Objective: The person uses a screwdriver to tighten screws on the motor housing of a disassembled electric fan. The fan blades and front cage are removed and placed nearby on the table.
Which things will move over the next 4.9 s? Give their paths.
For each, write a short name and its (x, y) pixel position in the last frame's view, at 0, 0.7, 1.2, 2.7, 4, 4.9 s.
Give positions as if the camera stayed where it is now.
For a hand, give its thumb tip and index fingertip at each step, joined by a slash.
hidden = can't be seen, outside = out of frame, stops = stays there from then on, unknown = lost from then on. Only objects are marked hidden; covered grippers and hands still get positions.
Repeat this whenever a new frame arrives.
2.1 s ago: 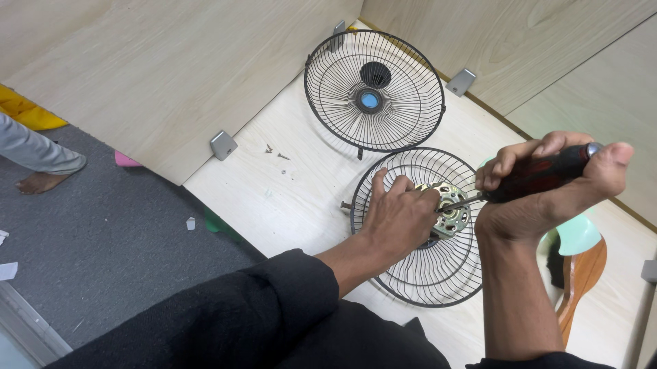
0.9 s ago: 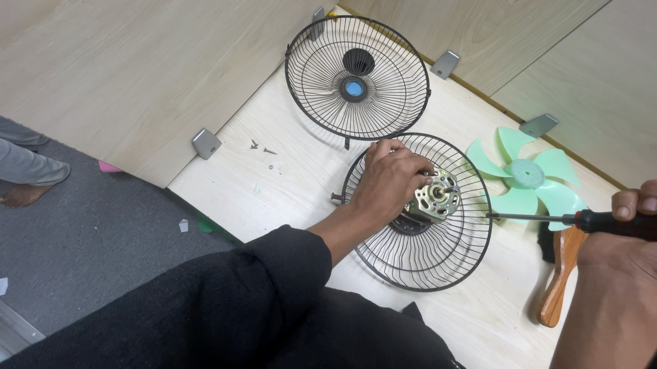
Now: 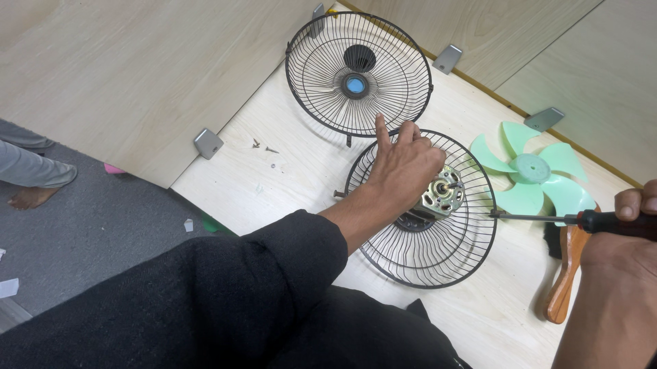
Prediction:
black and red screwdriver: (593, 220) (605, 225) (609, 233) (554, 199) (532, 184) (526, 175)
left hand: (427, 174)/(431, 171) (473, 180)/(477, 173) (443, 197)/(441, 204) (453, 205)/(454, 194) (455, 199)/(469, 184) (469, 201)/(477, 191)
right hand: outside outside outside outside/(625, 205) (645, 159)/(568, 189) (633, 129)/(575, 176)

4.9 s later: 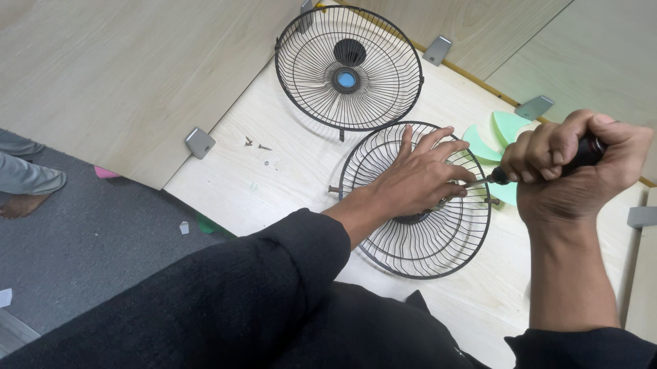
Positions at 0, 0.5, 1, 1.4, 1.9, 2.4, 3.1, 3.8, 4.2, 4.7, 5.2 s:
black and red screwdriver: (518, 171) (521, 174) (523, 171) (519, 174) (527, 168) (553, 187) (566, 196) (562, 200) (563, 200) (573, 213) (498, 189)
left hand: (463, 198)/(470, 187) (467, 201)/(456, 187) (463, 198)/(463, 191) (464, 203)/(455, 190) (466, 197)/(463, 189) (447, 195)/(451, 171) (463, 184)/(457, 179) (457, 187)/(453, 179) (471, 180)/(466, 174) (467, 184)/(462, 177) (460, 184)/(458, 178)
right hand: (624, 123)/(568, 171) (617, 166)/(551, 182) (633, 154)/(562, 160) (632, 136)/(558, 174) (602, 138)/(571, 139) outside/(619, 198) (652, 181)/(636, 208) (654, 184)/(633, 211) (648, 185)/(633, 212) (617, 143)/(602, 159) (461, 186)/(471, 178)

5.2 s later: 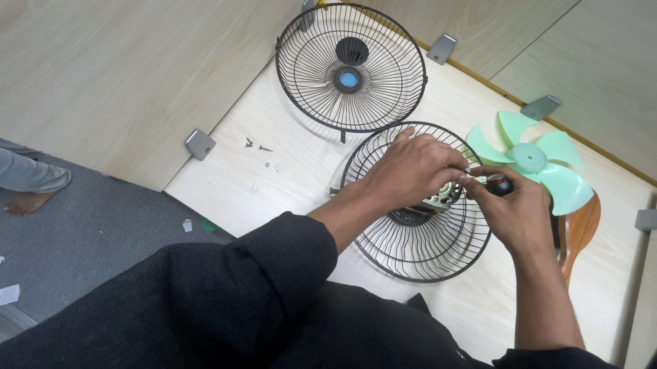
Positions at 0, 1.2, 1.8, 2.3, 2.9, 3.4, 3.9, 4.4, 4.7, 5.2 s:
black and red screwdriver: (500, 186) (478, 201) (522, 186) (525, 190) (535, 190) (515, 190) (478, 190) (480, 188) (477, 189) (512, 210)
fan motor with rear wire cage: (422, 200) (421, 198) (421, 201) (423, 201) (422, 198) (427, 199) (417, 188) (409, 194) stops
long motor screw: (465, 172) hidden (477, 178) (479, 185) (486, 183) (466, 181) (436, 180) (437, 176) (436, 177) (464, 187)
left hand: (461, 180)/(459, 175) (460, 176)/(461, 169) (465, 179)/(470, 170) (467, 177)/(466, 170) (456, 181)/(454, 173) (419, 162)/(425, 145) (412, 181)/(420, 161) (417, 177)/(422, 163) (413, 188)/(418, 173) (425, 173)/(432, 156)
right hand: (463, 183)/(473, 175) (451, 204)/(462, 194) (491, 176)/(493, 178) (492, 179)/(493, 182) (501, 178)/(500, 181) (480, 181)/(480, 175) (445, 186)/(444, 177) (444, 178)/(443, 168) (443, 178)/(445, 170) (473, 196)/(476, 193)

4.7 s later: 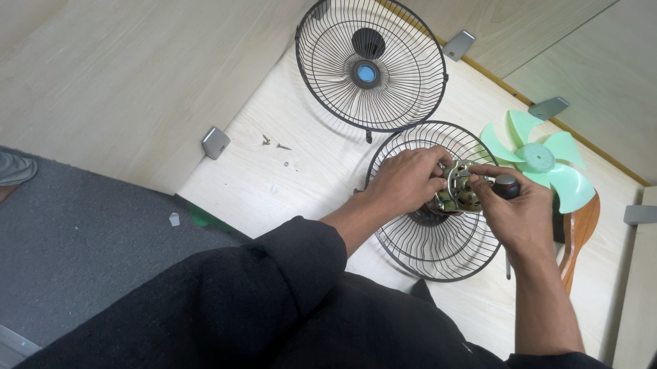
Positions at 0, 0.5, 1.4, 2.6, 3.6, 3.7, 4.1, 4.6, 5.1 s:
black and red screwdriver: (506, 189) (539, 208) (532, 202) (485, 190) (581, 216) (572, 200) (546, 174) (543, 171) (541, 170)
long motor screw: (465, 176) (491, 186) (489, 193) (452, 185) hidden hidden hidden hidden hidden
left hand: (441, 186)/(444, 172) (455, 173)/(460, 156) (444, 178)/(447, 167) (440, 183)/(447, 169) (452, 193)/(443, 178) (454, 194)/(445, 179) (452, 190)/(453, 176) (448, 189)/(451, 177) (445, 189)/(451, 178)
right hand: (473, 178)/(473, 170) (501, 195)/(501, 192) (500, 193)/(502, 202) (457, 183)/(463, 186) outside outside/(649, 206) outside/(597, 185) outside/(595, 179) outside/(593, 180)

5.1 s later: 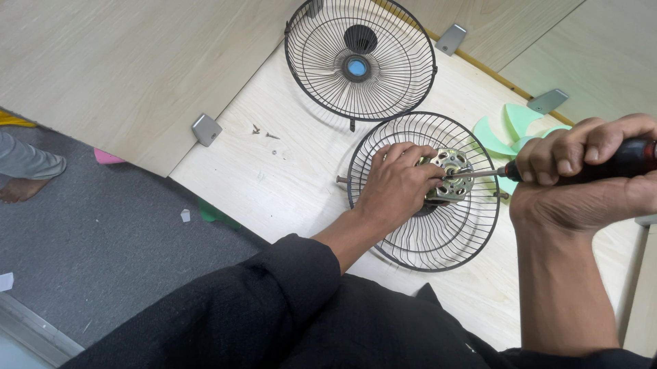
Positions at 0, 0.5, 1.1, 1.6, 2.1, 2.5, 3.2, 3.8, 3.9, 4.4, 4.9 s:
black and red screwdriver: (530, 169) (528, 171) (525, 166) (528, 165) (533, 162) (529, 152) (532, 155) (527, 155) (531, 156) (524, 161) (535, 163)
left hand: (434, 188)/(440, 177) (431, 186)/(438, 177) (432, 188)/(435, 178) (441, 193)/(441, 180) (437, 190)/(445, 180) (440, 194)/(449, 179) (436, 188)/(439, 180) (439, 203)/(444, 181) (436, 200)/(444, 180) (444, 188)/(436, 177) (436, 185)/(443, 174)
right hand: outside/(585, 180) outside/(581, 181) outside/(576, 169) (627, 116)/(563, 155) (643, 168)/(544, 167) (612, 144)/(551, 143) (568, 106)/(557, 126) (546, 114)/(532, 128) (570, 117)/(530, 139) (568, 104)/(539, 151) (599, 128)/(546, 165)

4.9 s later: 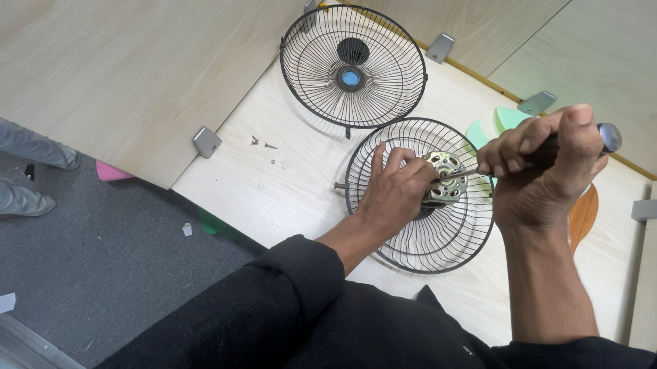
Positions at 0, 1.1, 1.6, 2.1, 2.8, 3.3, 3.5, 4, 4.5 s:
right hand: (574, 126)/(530, 163) (605, 129)/(546, 167) (608, 127)/(545, 171) (608, 135)/(545, 168) (605, 131)/(543, 170) (602, 131)/(542, 168) (599, 132)/(541, 167) (604, 132)/(543, 170) (599, 124)/(547, 160)

